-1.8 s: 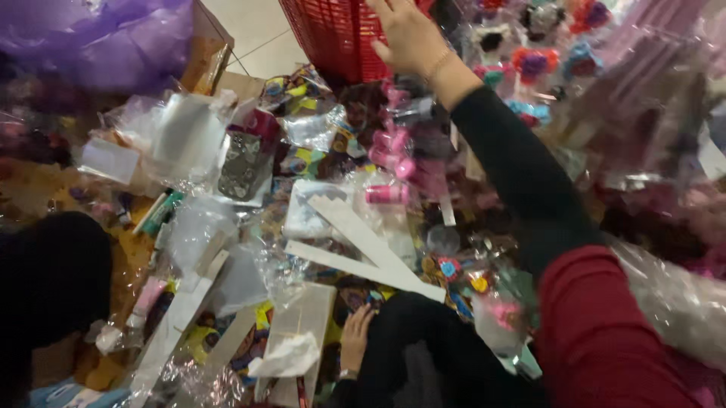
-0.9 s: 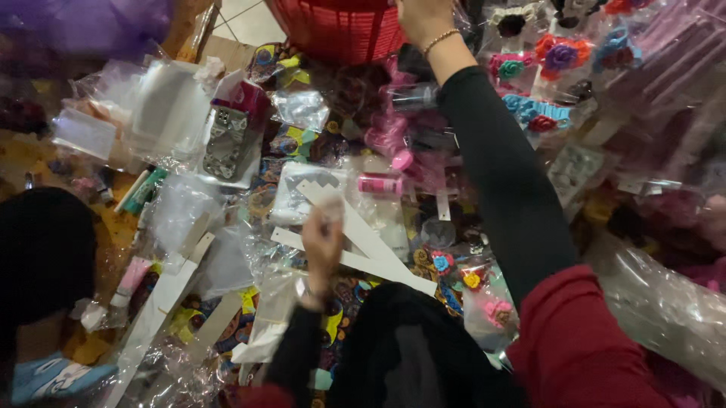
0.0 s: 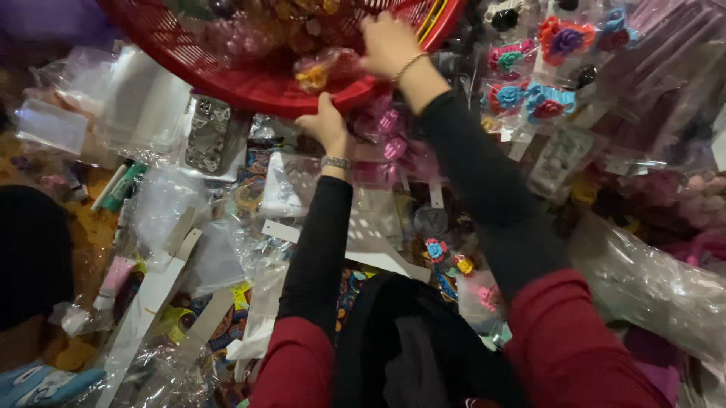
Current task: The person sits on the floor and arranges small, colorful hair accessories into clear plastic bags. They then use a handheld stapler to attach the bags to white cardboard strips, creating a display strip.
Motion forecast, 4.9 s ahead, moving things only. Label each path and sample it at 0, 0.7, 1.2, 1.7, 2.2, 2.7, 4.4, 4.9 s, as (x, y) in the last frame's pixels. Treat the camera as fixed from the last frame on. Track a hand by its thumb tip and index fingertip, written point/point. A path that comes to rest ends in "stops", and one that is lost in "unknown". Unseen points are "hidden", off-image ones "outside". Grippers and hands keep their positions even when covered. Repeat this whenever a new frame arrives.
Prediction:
red plastic basket: (284, 48) (276, 62) (279, 77) (269, 68) (280, 65) (262, 58) (260, 68) hidden
display strip of bagged flower hair ties: (327, 68) (371, 40) (412, 234) (387, 251) (370, 227) stops
bunch of flower hair tie display strips: hidden hidden hidden (317, 41) (317, 41) (312, 26) (313, 30) (463, 191)
left hand: (322, 93)/(296, 110) (321, 96)/(303, 109) (323, 109)/(291, 123) (319, 114)/(284, 130) (326, 117)/(293, 128) (321, 141)/(302, 142) (317, 132)/(290, 142) unknown
right hand: (354, 70)/(360, 28) (386, 45)/(390, 28) (472, 282)/(478, 255) (425, 286)/(427, 272) (382, 174)/(374, 157) (312, 13)/(307, 10) (352, 22)/(353, 13) (454, 281)/(451, 240)

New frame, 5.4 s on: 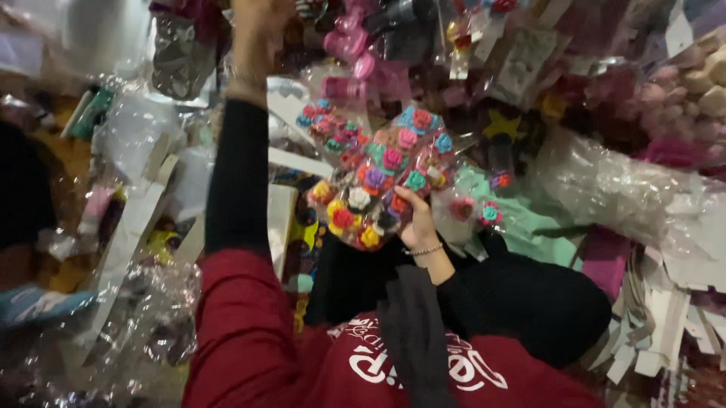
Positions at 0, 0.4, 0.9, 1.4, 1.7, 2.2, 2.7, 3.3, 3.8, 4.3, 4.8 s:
display strip of bagged flower hair ties: (334, 131) (334, 131) (334, 131) (334, 131) (334, 131) (344, 153) (332, 151) (285, 217) (286, 231) stops
bunch of flower hair tie display strips: (386, 176) (395, 265) (388, 355) (327, 327) (330, 289) (398, 348) stops
right hand: (396, 191)/(397, 193) (390, 212)/(383, 217) (387, 223)/(368, 218) (492, 255)/(480, 244) (475, 255)/(467, 244) (449, 266)/(447, 254) (446, 265)/(444, 253) (443, 257)/(445, 243) (453, 238)/(452, 229) (455, 228)/(463, 207) (449, 231)/(472, 191)

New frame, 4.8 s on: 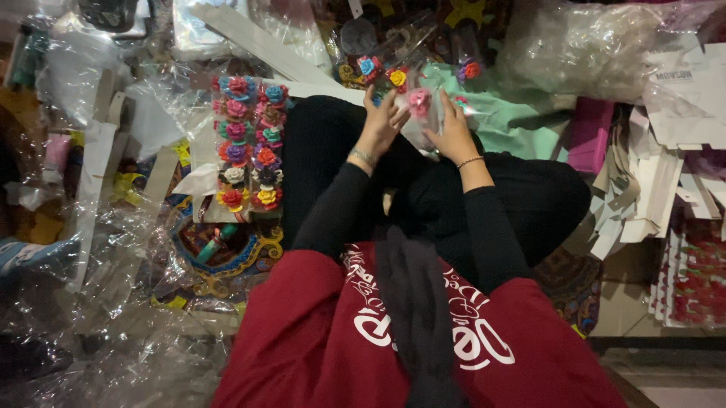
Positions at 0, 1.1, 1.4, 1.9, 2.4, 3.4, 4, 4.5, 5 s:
white cardboard strip: (323, 92) (368, 94) (377, 91) (395, 104) (409, 110) (369, 105) (343, 108) (387, 118) (344, 123)
white marker pen: (446, 156) (446, 156) (446, 156) (446, 156) (446, 156) (435, 137) (431, 135) (439, 156) (491, 143)
left hand: (396, 87)/(369, 85) (409, 151)/(416, 150) (412, 153)/(402, 146) (397, 148)/(390, 123) (411, 159)/(409, 139) (397, 168)/(404, 151) (394, 164)/(400, 148) (412, 175)/(409, 166) (394, 170)/(390, 157)
right hand: (418, 136)/(438, 85) (415, 126)/(411, 126) (401, 145)/(405, 123) (413, 181)/(420, 155) (419, 171)/(417, 162) (429, 152)/(434, 148) (423, 155)/(430, 147) (401, 162)/(406, 157) (462, 134)/(464, 132)

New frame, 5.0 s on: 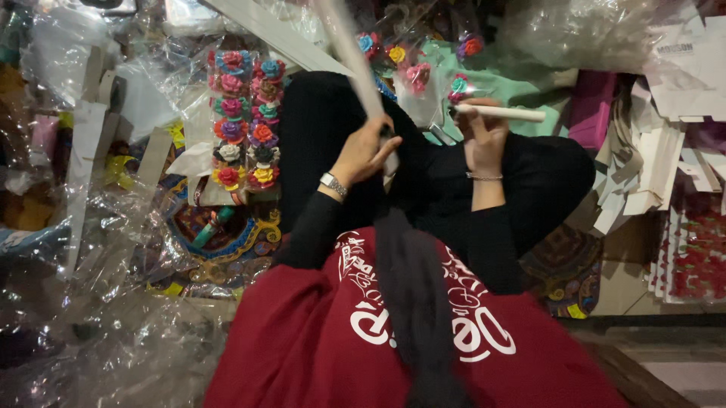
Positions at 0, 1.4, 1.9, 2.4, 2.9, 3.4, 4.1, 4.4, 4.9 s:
white cardboard strip: (357, 68) (337, 58) (337, 59) (337, 56) (367, 59) (402, 81) (427, 108) (421, 113) (421, 113)
white marker pen: (499, 112) (423, 121) (427, 120) (427, 120) (461, 106) (454, 115) (447, 118) (449, 125) (449, 125)
left hand: (398, 145)/(394, 133) (376, 128)/(373, 103) (377, 128)/(373, 105) (376, 129)/(373, 104) (405, 123)/(398, 112) (426, 151)/(421, 139) (425, 158)/(424, 129) (427, 92)/(409, 65) (411, 64)/(381, 49)
right hand: (467, 107)/(470, 105) (389, 121)/(394, 122) (395, 118)/(399, 120) (397, 118)/(402, 120) (431, 104)/(426, 110) (420, 132)/(425, 139) (441, 131)/(454, 117) (438, 111)/(446, 105) (443, 101)/(446, 97)

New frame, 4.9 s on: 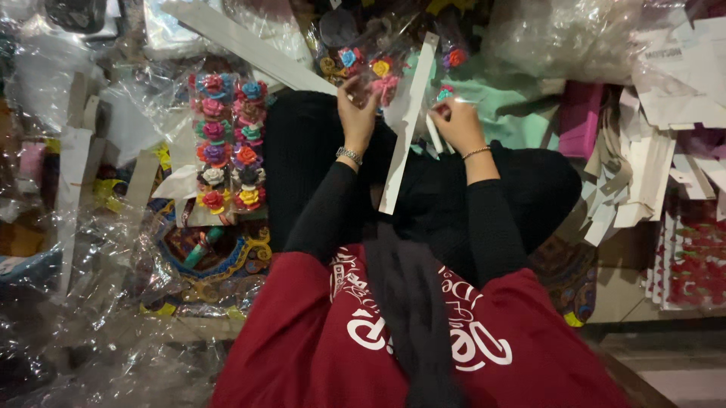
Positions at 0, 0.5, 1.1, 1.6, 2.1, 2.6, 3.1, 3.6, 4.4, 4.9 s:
pink flower hair tie in clear bag: (385, 91) (406, 133) (405, 121) (401, 118) (434, 93) (457, 82) (406, 117) (408, 132) (403, 142) (410, 138)
left hand: (388, 81)/(358, 67) (410, 119)/(402, 94) (422, 136)/(417, 104) (413, 127)/(405, 108) (396, 111)/(387, 82) (382, 93)/(367, 74) (401, 106)/(399, 85) (407, 113)/(410, 109) (413, 127)/(417, 112) (406, 117)/(411, 100)
right hand: (425, 115)/(428, 110) (411, 124)/(410, 112) (414, 115)/(419, 97) (409, 125)/(413, 116) (443, 98)/(450, 95) (472, 83)/(474, 78) (417, 115)/(423, 95) (411, 114)/(414, 102) (410, 119)/(405, 109) (415, 116)/(411, 104)

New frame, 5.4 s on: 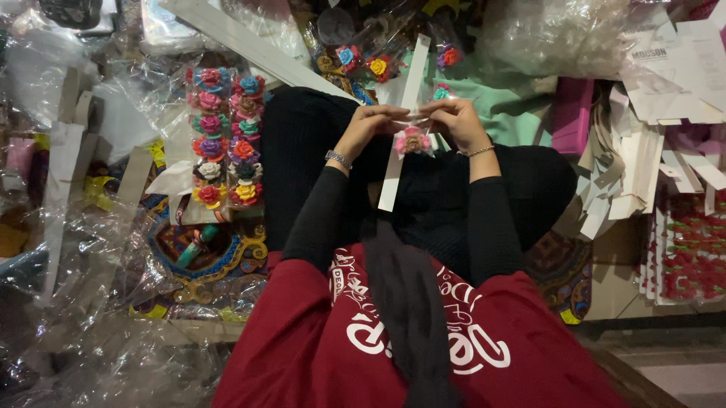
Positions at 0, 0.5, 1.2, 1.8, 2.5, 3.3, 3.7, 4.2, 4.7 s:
white cardboard strip: (404, 122) (404, 122) (404, 122) (401, 120) (399, 67) (383, 27) (385, 26) (414, 19) (417, 36)
pink flower hair tie in clear bag: (412, 139) (410, 143) (409, 138) (393, 147) (400, 161) (400, 148) (398, 150) stops
small handheld stapler: (440, 140) (440, 140) (440, 140) (440, 140) (440, 140) (425, 118) (430, 118) (425, 115) (420, 114)
left hand: (401, 122)/(416, 109) (409, 119)/(415, 103) (409, 127)/(417, 114) (398, 126)/(393, 116) (407, 143)/(406, 130) (403, 124)/(399, 111) (402, 127)/(397, 114) (398, 137)/(400, 120) (400, 135)/(404, 120)
right hand: (424, 116)/(416, 107) (417, 115)/(415, 106) (419, 125)/(413, 115) (403, 150)/(397, 139) (434, 100)/(431, 83) (413, 134)/(424, 135) (414, 134)/(415, 108) (418, 106)/(418, 99) (407, 126)/(414, 103)

